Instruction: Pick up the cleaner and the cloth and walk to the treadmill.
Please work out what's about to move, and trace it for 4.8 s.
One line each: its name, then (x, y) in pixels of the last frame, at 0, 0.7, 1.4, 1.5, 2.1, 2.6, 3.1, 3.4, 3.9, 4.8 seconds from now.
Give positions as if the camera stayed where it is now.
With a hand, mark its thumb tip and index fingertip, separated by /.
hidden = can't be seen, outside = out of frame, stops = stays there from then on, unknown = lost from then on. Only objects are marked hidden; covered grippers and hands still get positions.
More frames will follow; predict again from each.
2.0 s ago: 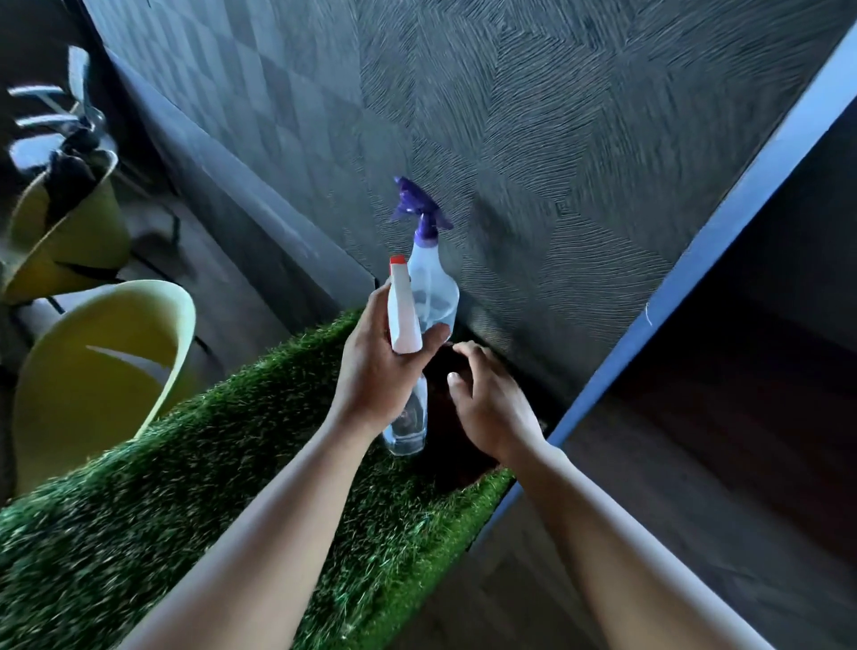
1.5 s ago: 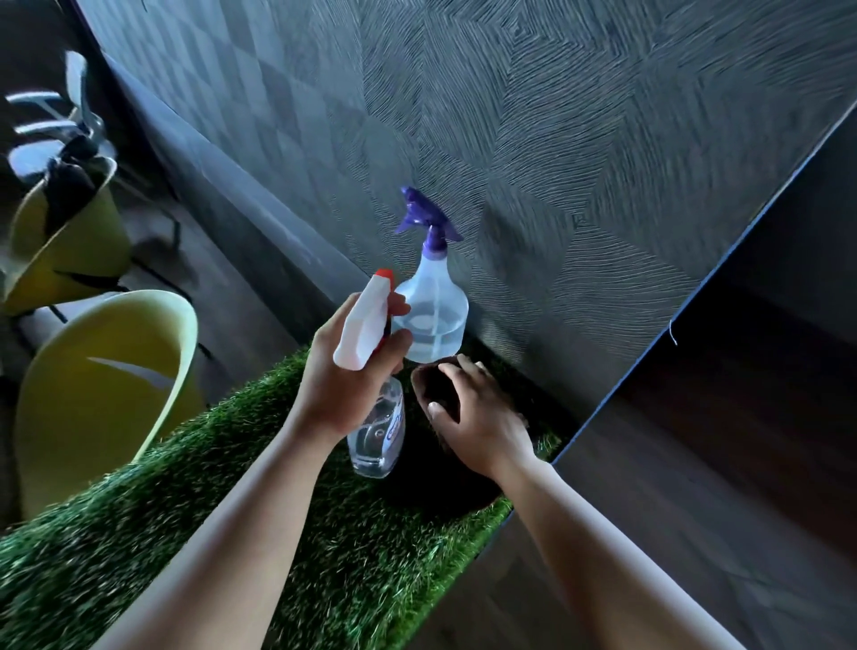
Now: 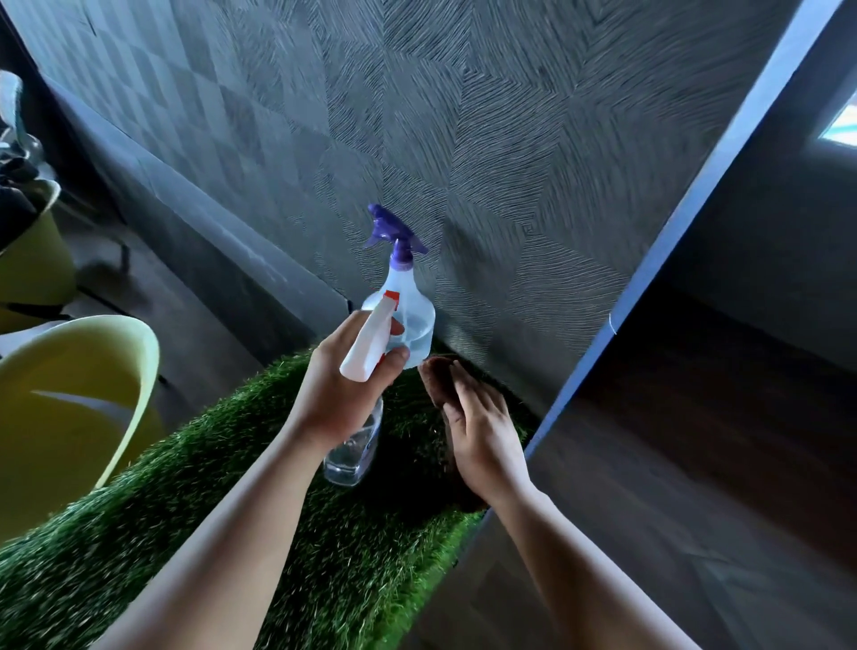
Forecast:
clear spray bottle with white and red trigger: (359, 409) (615, 502) outside outside outside outside outside outside outside outside
brown folded cloth: (449, 415) (689, 505) outside outside outside outside outside outside outside outside
left hand: (409, 347)/(404, 308) (693, 447)/(693, 429) outside outside outside outside outside outside outside outside
right hand: (448, 402)/(454, 366) (698, 495)/(694, 443) outside outside outside outside unknown

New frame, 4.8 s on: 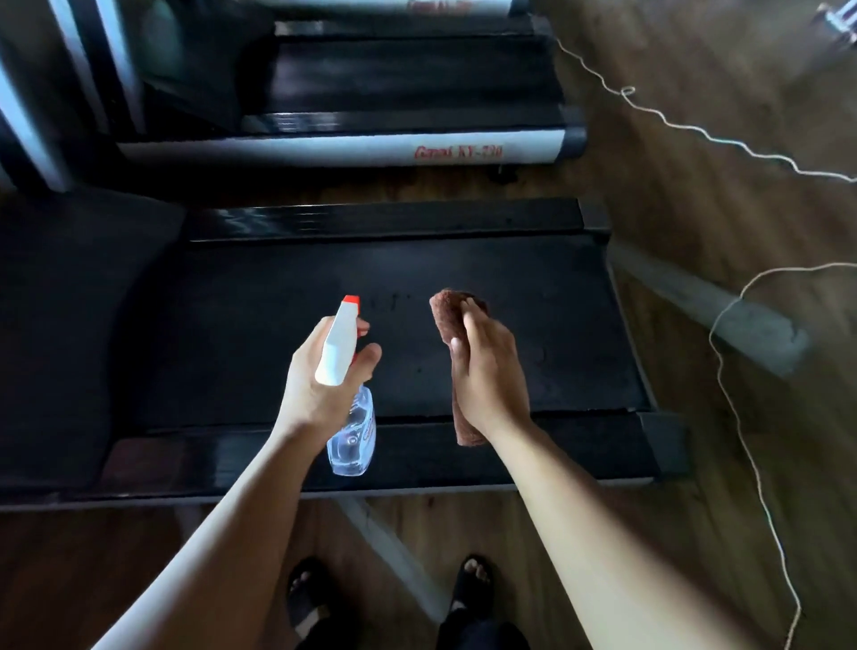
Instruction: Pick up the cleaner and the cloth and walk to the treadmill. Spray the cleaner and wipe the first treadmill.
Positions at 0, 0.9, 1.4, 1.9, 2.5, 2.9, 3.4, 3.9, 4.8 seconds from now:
clear spray bottle with white and red trigger: (347, 402) (335, 404) (303, 421) (262, 444) (250, 445) (252, 479) (294, 439) (342, 441) (390, 426)
brown folded cloth: (458, 351) (388, 388) (366, 395) (336, 399) (337, 400) (338, 399) (370, 398) (439, 402) (461, 408)
left hand: (376, 346)/(369, 330) (346, 381)/(341, 376) (306, 390)/(306, 392) (257, 409)/(255, 410) (242, 413)/(241, 414) (255, 427)/(251, 432) (306, 406)/(303, 407) (375, 417)/(377, 406) (421, 418)/(423, 405)
right hand: (459, 337)/(468, 302) (388, 384)/(391, 363) (365, 392)/(368, 372) (335, 400)/(335, 381) (333, 407)/(335, 384) (336, 405)/(335, 384) (368, 403)/(369, 382) (437, 406)/(443, 386) (458, 411)/(466, 392)

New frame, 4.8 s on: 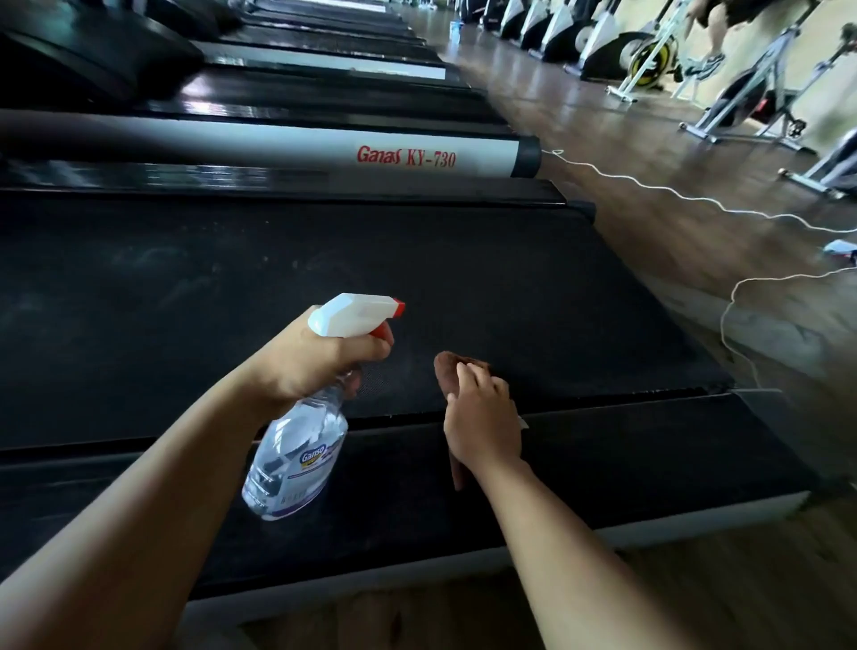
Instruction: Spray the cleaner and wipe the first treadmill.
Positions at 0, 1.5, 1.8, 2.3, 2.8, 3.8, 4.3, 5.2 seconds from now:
clear spray bottle with white and red trigger: (313, 413) outside outside outside outside outside stops
brown folded cloth: (457, 389) (214, 364) (103, 371) (4, 395) (5, 417) (17, 405) (45, 375) outside
left hand: (389, 351)/(390, 338) outside outside outside outside (94, 399)/(18, 382) (59, 407)/(50, 361) (18, 374)/outside
right hand: (452, 392)/(462, 360) (208, 369)/(223, 332) (95, 381)/(112, 340) outside/(9, 357) outside/(13, 381) (151, 396)/(166, 369) (154, 385)/(170, 360) (110, 332)/(136, 304)

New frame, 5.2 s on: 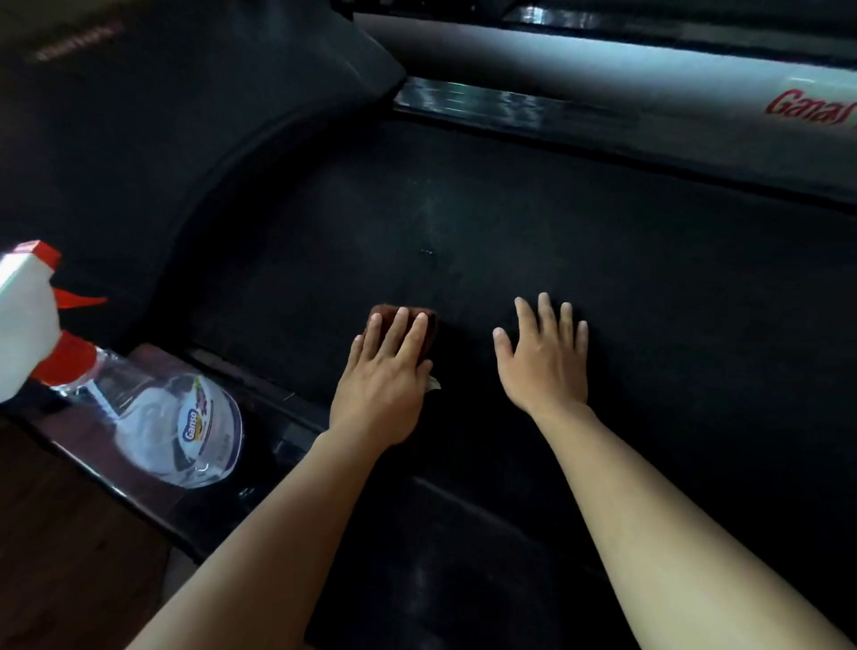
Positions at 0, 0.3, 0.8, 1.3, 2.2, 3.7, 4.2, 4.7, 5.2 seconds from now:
brown folded cloth: (403, 332) (358, 287) (447, 242) (307, 251) (373, 234) (277, 284) (265, 296) (295, 197) (336, 271)
left hand: (425, 356)/(416, 307) (381, 302)/(367, 268) (460, 271)/(462, 235) (332, 268)/(317, 241) (394, 257)/(387, 225) (309, 301)/(284, 276) (292, 317)/(265, 291) (315, 220)/(303, 193) (355, 299)/(339, 263)
right hand: (501, 329)/(524, 297) (500, 330)/(522, 297) (500, 331)/(521, 298) (503, 329)/(521, 298) (502, 328)/(521, 296) (496, 334)/(516, 303) (442, 328)/(455, 295) stops

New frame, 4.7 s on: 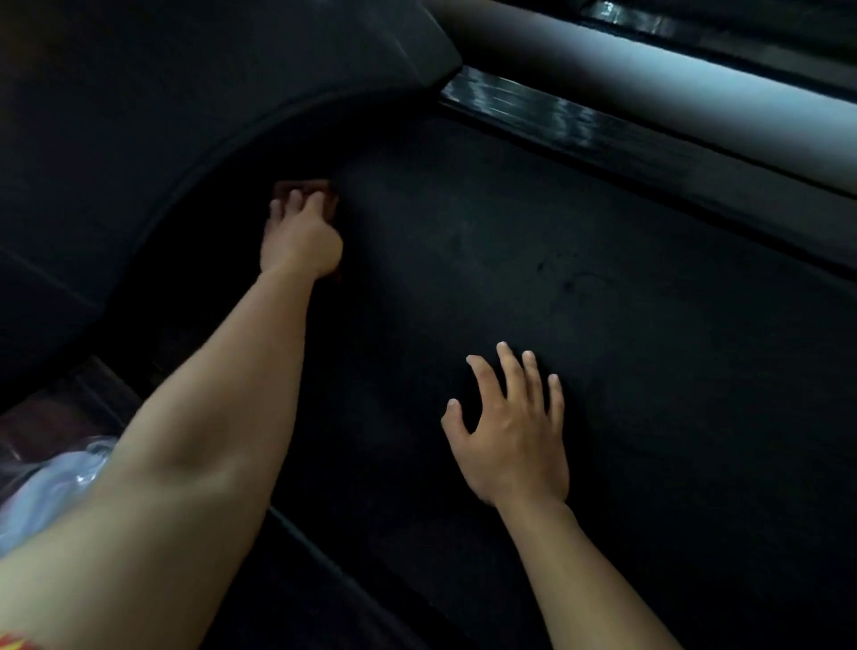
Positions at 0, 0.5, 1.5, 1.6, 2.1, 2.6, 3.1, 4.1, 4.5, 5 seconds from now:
brown folded cloth: (305, 200) (337, 305) (340, 234) (375, 237) (304, 272) (311, 207) (383, 146) (413, 123) (523, 196) (434, 173)
left hand: (324, 231)/(316, 194) (354, 343)/(343, 294) (366, 262)/(353, 225) (398, 271)/(389, 227) (338, 303)/(314, 264) (340, 233)/(320, 200) (401, 169)/(391, 140) (426, 151)/(418, 122) (522, 235)/(536, 193) (445, 205)/(445, 170)
right hand: (455, 400)/(476, 354) (454, 401)/(474, 355) (456, 396)/(474, 352) (456, 396)/(474, 352) (456, 397)/(475, 354) (513, 298)/(539, 266) (519, 293)/(546, 261) stops

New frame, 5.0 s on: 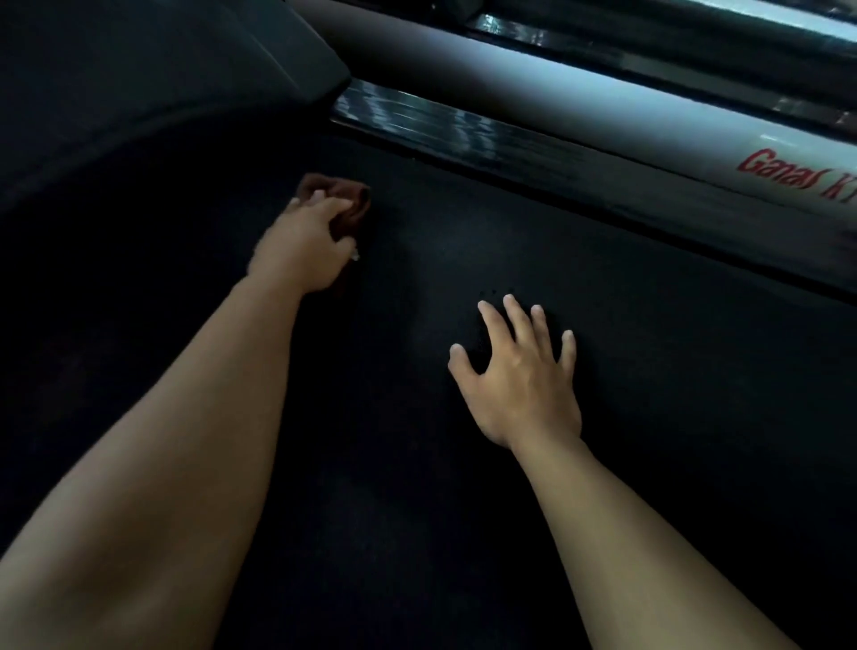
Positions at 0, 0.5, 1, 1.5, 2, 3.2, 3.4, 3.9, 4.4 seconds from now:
brown folded cloth: (332, 204) (368, 260) (386, 289) (467, 272) (496, 392) (614, 516) (564, 612) (588, 558) (508, 603)
left hand: (352, 242)/(346, 198) (385, 307)/(377, 251) (398, 337)/(397, 279) (489, 309)/(474, 261) (508, 456)/(503, 380) (622, 595)/(633, 503) outside/(580, 601) (607, 649)/(607, 544) outside/(518, 605)
right hand: (456, 345)/(488, 299) (458, 345)/(490, 300) (474, 343)/(497, 303) (664, 413)/(683, 368) (674, 456)/(693, 405) (690, 485)/(695, 436) (724, 583)/(728, 518) outside outside

